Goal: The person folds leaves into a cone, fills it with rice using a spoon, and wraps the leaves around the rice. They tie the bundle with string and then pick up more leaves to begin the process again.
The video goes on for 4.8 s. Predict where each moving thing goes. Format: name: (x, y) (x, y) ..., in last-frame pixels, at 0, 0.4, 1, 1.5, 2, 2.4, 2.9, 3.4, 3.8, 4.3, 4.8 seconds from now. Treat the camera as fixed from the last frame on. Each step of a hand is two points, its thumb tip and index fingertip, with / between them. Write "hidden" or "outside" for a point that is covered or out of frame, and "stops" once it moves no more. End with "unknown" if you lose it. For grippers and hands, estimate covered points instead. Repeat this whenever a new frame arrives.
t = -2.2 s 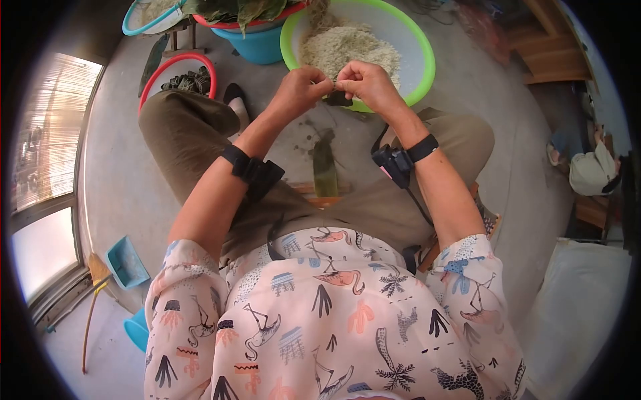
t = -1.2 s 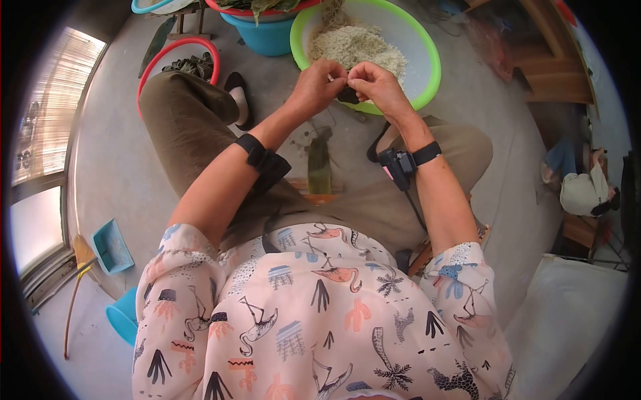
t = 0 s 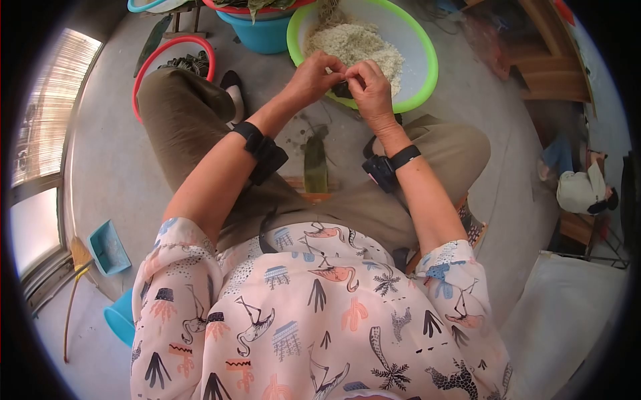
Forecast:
string-tied leaf rice dumpling: (343, 88) (343, 88) (344, 82) (359, 72) (357, 67) (339, 60) hidden hidden hidden hidden hidden
left hand: (344, 76)/(342, 70) (344, 78)/(341, 74) (336, 76)/(333, 77) (351, 84)/(363, 59) (349, 74)/(354, 59) (332, 66)/(332, 54) (221, 43)/(197, 32) (330, 2)/(351, 25) (301, 22)/outside outside outside
right hand: (351, 78)/(351, 74) (352, 78)/(353, 77) (352, 82)/(356, 81) (376, 66)/(368, 66) (367, 76)/(366, 61) (354, 73)/(353, 53) (329, 66)/(324, 47) (384, 80)/(384, 48) (375, 59)/(377, 37) (346, 37)/(346, 17) outside

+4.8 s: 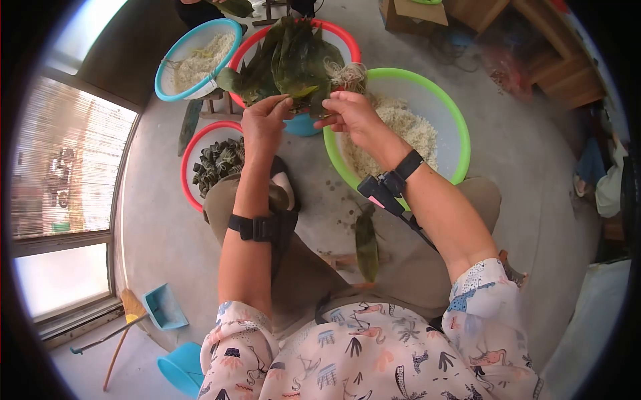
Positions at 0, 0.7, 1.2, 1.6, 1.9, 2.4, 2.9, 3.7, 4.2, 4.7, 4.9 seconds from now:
broad dark green bamboo leaf: (303, 68) (327, 108) (350, 147) (365, 132) (389, 91) (422, 166) (399, 159) stops
yellowish green bamboo leaf: (296, 70) (321, 106) (347, 154) (367, 140) (386, 78) hidden hidden hidden hidden hidden hidden
left hand: (290, 101)/(289, 98) (315, 125)/(316, 129) (324, 120)/(332, 114) (338, 110)/(341, 98) (375, 107)/(377, 93) (382, 167)/(410, 150) (381, 132)/(384, 120) (391, 142)/(394, 129) stops
right hand: (324, 101)/(321, 102) (346, 112)/(340, 109) (381, 176)/(367, 161) (402, 160)/(392, 149) (425, 133)/(398, 149) (436, 137)/(424, 124) (414, 161)/(398, 143) (413, 142)/(406, 130) stops

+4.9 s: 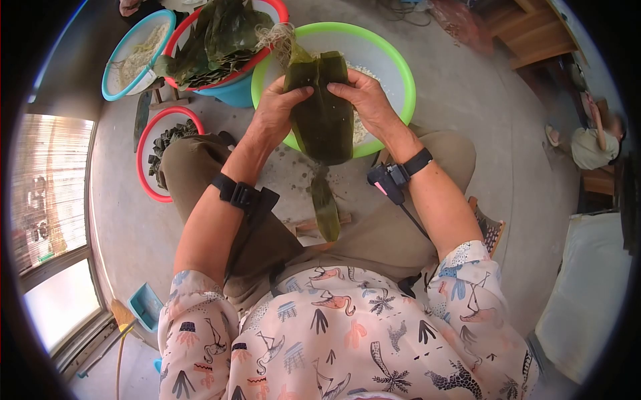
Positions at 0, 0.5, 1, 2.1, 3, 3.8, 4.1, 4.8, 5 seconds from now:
broad dark green bamboo leaf: (320, 104) (322, 101) (317, 108) (330, 121) (330, 127) (327, 122) (330, 110) (321, 96) (321, 103)
yellowish green bamboo leaf: hidden hidden hidden (320, 118) (328, 113) (325, 104) hidden hidden hidden
left hand: (311, 88)/(313, 74) (312, 85)/(318, 76) (315, 89)/(316, 78) (313, 108)/(329, 99) (296, 92)/(308, 66) (315, 89)/(321, 88) (314, 93)/(321, 87) (295, 84)/(308, 79) (303, 94)/(313, 77)
right hand: (332, 85)/(324, 76) (339, 85)/(330, 79) (330, 94)/(324, 89) (354, 76)/(335, 89) (344, 91)/(339, 93) (342, 87)/(336, 88) (354, 75)/(343, 79) (350, 70)/(351, 73) (320, 95)/(329, 88)

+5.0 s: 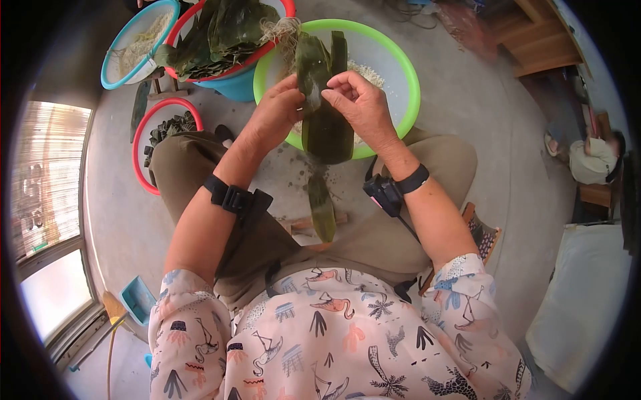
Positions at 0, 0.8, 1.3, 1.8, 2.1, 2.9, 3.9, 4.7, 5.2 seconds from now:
broad dark green bamboo leaf: (325, 102) (317, 118) (315, 122) (314, 79) (317, 84) (305, 85) (293, 101) (272, 111) (272, 112)
left hand: (307, 91)/(319, 74) (305, 87)/(307, 86) (305, 86)/(308, 83) (290, 78)/(288, 78) (286, 76)/(278, 73) (279, 68)/(297, 59) (266, 76)/(286, 69) (256, 64)/(261, 65) (256, 63)/(264, 64)
right hand: (325, 94)/(335, 87) (316, 109)/(327, 99) (328, 100)/(329, 100) (346, 85)/(340, 83) (346, 84)/(341, 83) (345, 62)/(342, 56) (319, 63)/(322, 54) (288, 66)/(286, 54) (281, 70)/(277, 56)

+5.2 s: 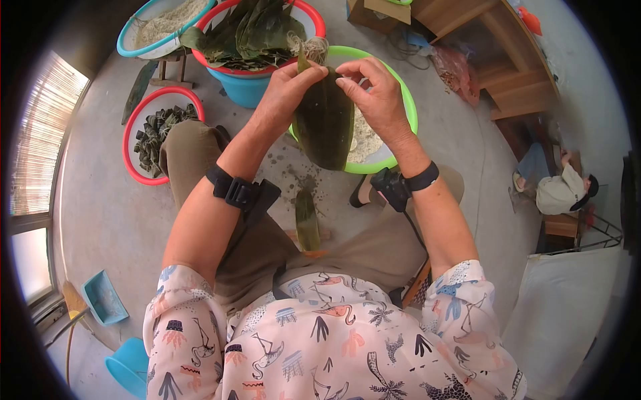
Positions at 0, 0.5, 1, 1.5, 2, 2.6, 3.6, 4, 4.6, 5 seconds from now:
broad dark green bamboo leaf: (324, 116) (323, 117) (319, 117) (319, 120) (327, 118) (320, 123) (310, 133) (315, 130) (341, 118) (355, 122)
yellowish green bamboo leaf: hidden hidden hidden hidden hidden (327, 66) (332, 70) (311, 89) (324, 91) (306, 100)
left hand: (322, 69)/(326, 72) (319, 66)/(329, 72) (316, 68)/(324, 74) (312, 64)/(322, 73) (316, 72)/(325, 80) (327, 87)/(321, 84) (333, 91)/(328, 90) (306, 77)/(310, 78) (331, 99)/(333, 99) (298, 78)/(308, 73)
right hand: (343, 82)/(344, 70) (344, 79)/(344, 72) (342, 85)/(347, 81) (346, 84)/(349, 84) (362, 83)/(365, 81) (338, 85)/(341, 88) (347, 83)/(346, 88) (359, 89)/(357, 91) (378, 95)/(369, 88) (403, 105)/(394, 97)

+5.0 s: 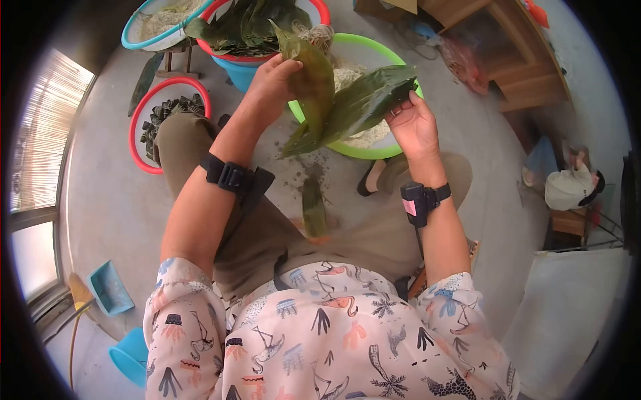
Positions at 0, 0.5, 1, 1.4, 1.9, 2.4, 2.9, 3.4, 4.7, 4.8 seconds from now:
broad dark green bamboo leaf: (361, 106) (385, 117) (387, 115) (387, 115) (396, 111) (398, 104) (377, 86) (351, 111) (386, 95) (386, 94)
yellowish green bamboo leaf: (311, 85) (272, 50) (271, 74) (285, 150) (285, 150) (285, 150) (285, 150) (285, 150) hidden hidden
left hand: (302, 61)/(312, 56) (259, 11)/(263, 9) (270, 29)/(268, 15) (234, 28)/(234, 25) (283, 8)/(286, 6) (330, 37)/(338, 35) (361, 70)/(360, 75) (329, 61)/(332, 61) (381, 122)/(388, 97) (385, 119)/(388, 96)
right hand: (410, 89)/(400, 81) (444, 104)/(432, 94) (445, 98)/(432, 87) (443, 100)/(430, 83) (454, 93)/(441, 78) (453, 85)/(440, 71) (425, 63)/(416, 57) (375, 109)/(372, 113) (405, 73)/(401, 71) (405, 73)/(401, 70)

